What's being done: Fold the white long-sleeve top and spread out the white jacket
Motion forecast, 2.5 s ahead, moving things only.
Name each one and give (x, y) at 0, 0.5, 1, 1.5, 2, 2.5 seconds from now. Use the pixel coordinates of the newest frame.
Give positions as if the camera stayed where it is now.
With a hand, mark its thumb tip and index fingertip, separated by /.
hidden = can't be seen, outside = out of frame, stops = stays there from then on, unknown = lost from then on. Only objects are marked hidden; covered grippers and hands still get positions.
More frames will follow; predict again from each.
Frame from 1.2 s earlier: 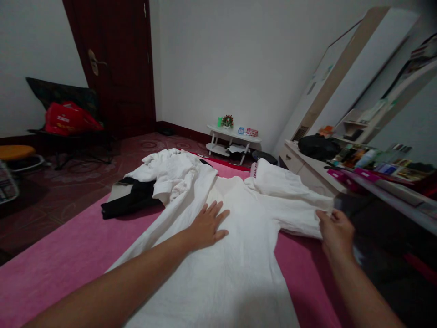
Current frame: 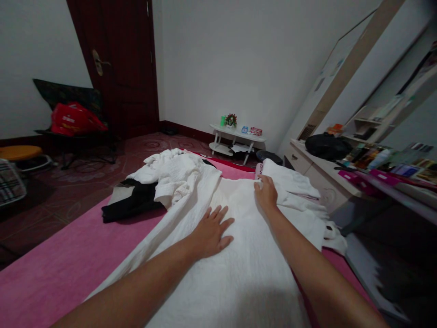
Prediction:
white long-sleeve top: (231, 255) (229, 258) (224, 262) (212, 258) (211, 252) (210, 251)
left hand: (232, 238)/(235, 220) (232, 240)/(234, 221) outside/(237, 270) (189, 232)/(197, 228) (172, 191)/(160, 191) (151, 156)/(158, 155)
right hand: (258, 185)/(260, 176) (243, 212)/(245, 199) (266, 269)/(256, 248) (226, 230)/(220, 223) stops

